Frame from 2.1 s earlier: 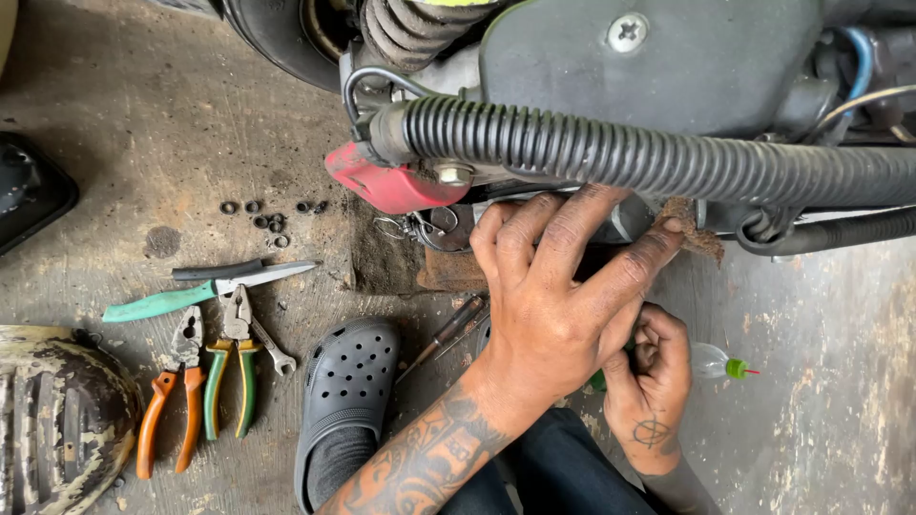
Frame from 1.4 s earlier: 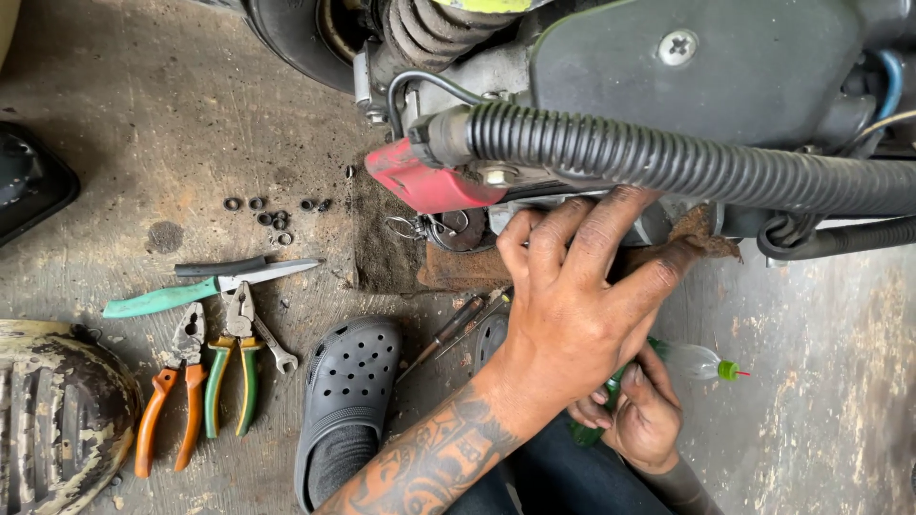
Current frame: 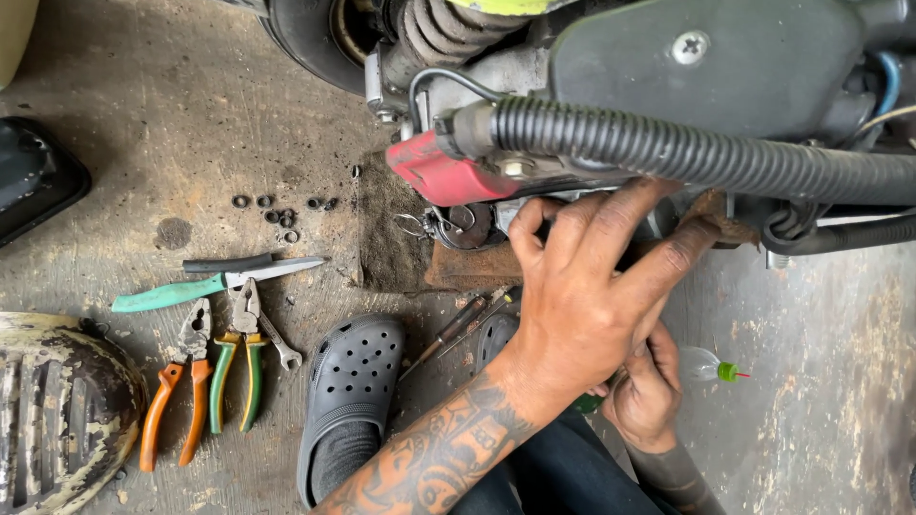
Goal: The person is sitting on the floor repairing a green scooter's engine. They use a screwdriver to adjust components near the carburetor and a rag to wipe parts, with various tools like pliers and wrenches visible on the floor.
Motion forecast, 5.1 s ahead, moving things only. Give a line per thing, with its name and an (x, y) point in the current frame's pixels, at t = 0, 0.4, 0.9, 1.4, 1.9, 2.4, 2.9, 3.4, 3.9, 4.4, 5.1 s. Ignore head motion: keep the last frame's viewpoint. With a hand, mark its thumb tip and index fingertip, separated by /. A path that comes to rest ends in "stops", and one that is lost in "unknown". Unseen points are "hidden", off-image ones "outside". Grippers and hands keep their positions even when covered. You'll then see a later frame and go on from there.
brown rag: (487, 265) (494, 267) (491, 256) (520, 253) (612, 247) (660, 245) (642, 234) (642, 233) (646, 247) (642, 246) (601, 264)
green-handled flat screwdriver: (601, 389) (621, 372) (643, 331) (685, 321) (712, 322) (694, 291) (691, 284) (680, 281) (684, 293) (689, 287) (648, 327)
left hand: (689, 253)/(710, 222) (689, 262)/(705, 236) (684, 251)/(703, 221) (681, 244)/(707, 221) (672, 250)/(692, 223) (636, 234)/(642, 216) (619, 230)/(618, 214) (617, 212)/(613, 199) (629, 223)/(617, 218) (626, 230)/(613, 221) (631, 301)/(637, 284)
right hand: (634, 345)/(626, 313) (643, 354)/(617, 337) (646, 346)/(626, 337) (688, 345)/(663, 336) (710, 345)/(700, 335) (702, 314)/(695, 288) (698, 311)/(691, 277) (682, 300)/(680, 272) (682, 313)/(691, 295) (691, 303)/(704, 284) (644, 340)/(651, 339)

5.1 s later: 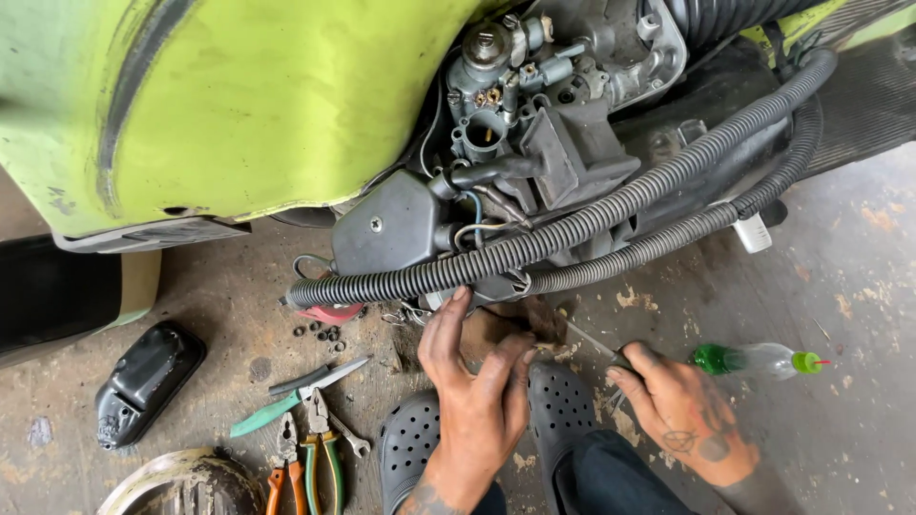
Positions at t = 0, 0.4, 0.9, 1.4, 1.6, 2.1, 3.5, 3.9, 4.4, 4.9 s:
brown rag: (494, 332) (450, 342) (494, 363) (606, 380) (624, 385) outside outside outside (476, 485) (491, 453)
green-handled flat screwdriver: (621, 360) (628, 387) (629, 365) (731, 368) (767, 372) outside outside (728, 512) (593, 467) (586, 479)
left hand: (531, 354)/(525, 341) (508, 352)/(504, 343) (591, 388)/(596, 378) (595, 399)/(592, 391) (587, 407)/(584, 381) outside outside outside (417, 457)/(413, 422) (401, 330)/(410, 346)
right hand: (619, 375)/(628, 372) (625, 410)/(623, 385) (601, 398)/(598, 374) (696, 392)/(686, 370) (732, 396)/(719, 374) (886, 469)/(864, 453) outside/(706, 505) (719, 505)/(707, 486) (580, 491)/(572, 485) (576, 503)/(573, 506)

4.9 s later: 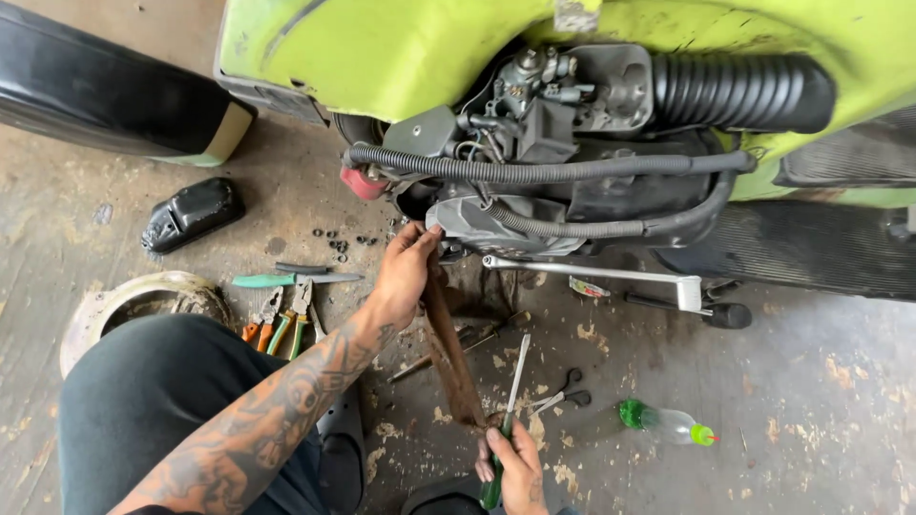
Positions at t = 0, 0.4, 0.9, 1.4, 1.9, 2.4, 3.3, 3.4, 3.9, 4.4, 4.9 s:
brown rag: (451, 351) (437, 355) (438, 356) (448, 352) (454, 381) (512, 416) (484, 433) (480, 432) (496, 447) (493, 463) (473, 444)
green-handled flat screwdriver: (508, 421) (504, 418) (501, 416) (506, 413) (542, 417) (626, 439) (575, 447) (575, 446) (557, 436) (557, 433) (560, 462)
left hand: (434, 231)/(435, 242) (444, 228)/(437, 245) (456, 235)/(467, 237) (462, 235)/(471, 216) (458, 298)/(460, 255) (458, 392)/(463, 373) (440, 398)/(439, 385) (439, 393)/(432, 385) (471, 458)/(474, 424) (501, 463)/(469, 465) (477, 394)/(498, 396)
right hand: (492, 434)/(489, 435) (487, 433)/(481, 424) (485, 429)/(479, 421) (491, 422)/(484, 415) (525, 426)/(523, 419) (605, 445)/(605, 443) (547, 463)/(550, 444) (550, 463)/(552, 444) (537, 456)/(530, 439) (538, 450)/(533, 442) (564, 474)/(542, 455)

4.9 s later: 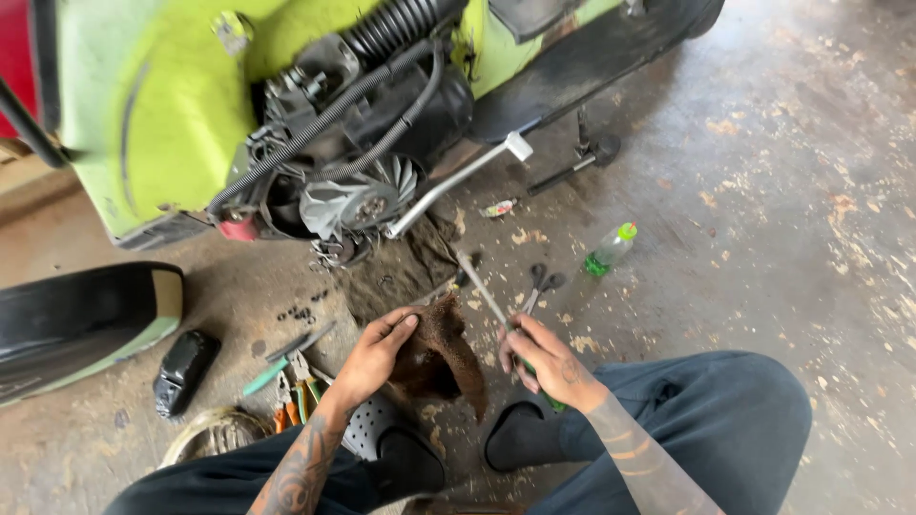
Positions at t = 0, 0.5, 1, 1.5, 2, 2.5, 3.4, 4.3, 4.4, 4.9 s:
brown rag: (437, 358) (412, 338) (409, 364) (452, 360) (452, 365) (442, 367) (460, 365) (452, 352) (451, 351) (460, 365)
green-handled flat screwdriver: (508, 329) (489, 362) (494, 363) (503, 309) (502, 325) (477, 363) (518, 325) (527, 327) stops
left hand: (412, 321)/(433, 315) (387, 318)/(408, 302) (401, 323)/(419, 309) (433, 331)/(448, 330) (454, 330)/(461, 341) (440, 326)/(447, 341) (465, 340)/(456, 331) (467, 347)/(466, 336) (478, 348)/(468, 322) (476, 349)/(473, 342)
right hand: (513, 332)/(496, 335) (498, 371)/(494, 379) (495, 373)/(488, 372) (476, 321)/(472, 310) (476, 314)/(470, 308) (467, 350)/(448, 336) (477, 329)/(489, 321) (483, 334)/(485, 325) stops

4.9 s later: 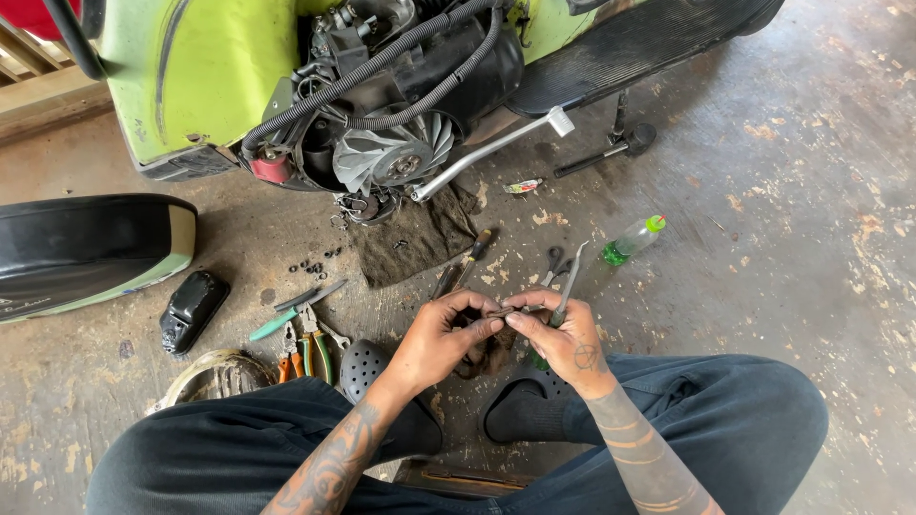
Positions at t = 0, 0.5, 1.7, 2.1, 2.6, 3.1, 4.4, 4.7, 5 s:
brown rag: (481, 346) (480, 345) (433, 333) (377, 311) (394, 278) (400, 206) (376, 211) (359, 203) (397, 200)
green-handled flat screwdriver: (558, 313) (559, 310) (503, 330) (501, 284) (500, 225) (491, 213) (504, 192) (504, 186) (491, 185)
left hand: (500, 331)/(497, 323) (493, 321)/(492, 318) (430, 291)/(430, 280) (385, 242)/(387, 235) (398, 213)/(403, 203) (410, 192)/(407, 185) (401, 192)/(387, 194) (380, 189)/(362, 184) (385, 202)/(381, 195)
right hand: (510, 317)/(511, 306) (516, 315)/(511, 292) (507, 337)/(494, 317) (496, 299)/(496, 287) (508, 237)/(498, 230) (499, 228)/(487, 205) (518, 207)/(484, 186) (504, 198)/(487, 191) (491, 195)/(473, 187)

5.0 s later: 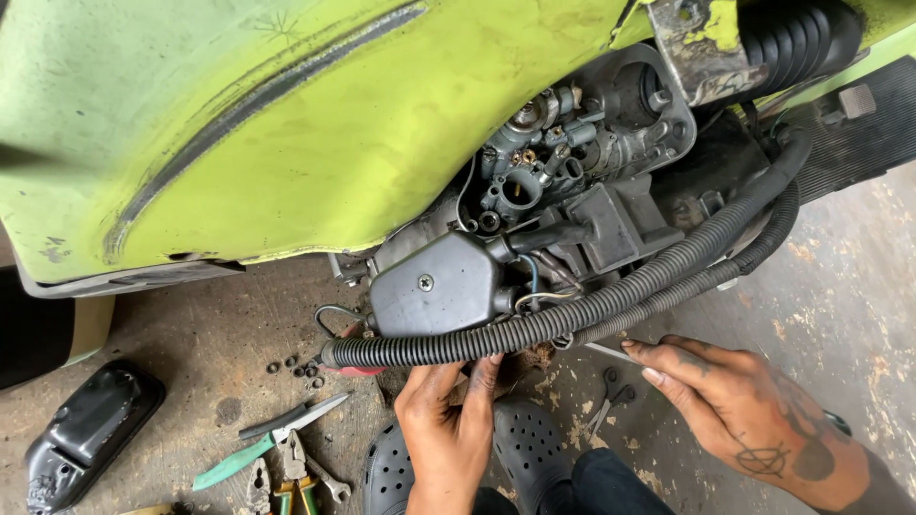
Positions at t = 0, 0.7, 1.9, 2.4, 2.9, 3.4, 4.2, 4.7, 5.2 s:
brown rag: (518, 369) (503, 377) (504, 376) (505, 380) (513, 377) (499, 384) (500, 385) (501, 385) (493, 413)
green-handled flat screwdriver: (661, 369) (655, 369) (664, 375) (637, 372) (653, 375) (629, 372) (642, 382) (629, 380) (622, 387)
left hand: (492, 363)/(484, 346) (487, 366)/(480, 342) (482, 370)/(478, 350) (485, 370)/(478, 361) (491, 368)/(485, 358) (482, 375)/(480, 359) (486, 373)/(476, 359) (482, 377)/(473, 364) (528, 387)/(508, 367)
right hand: (656, 382)/(624, 354) (623, 376)/(600, 356) (628, 386)/(597, 358) (588, 379)/(580, 367) (639, 382)/(621, 366) (598, 384)/(581, 364) (634, 390)/(619, 374) (594, 389)/(576, 369) (614, 389)/(611, 371)

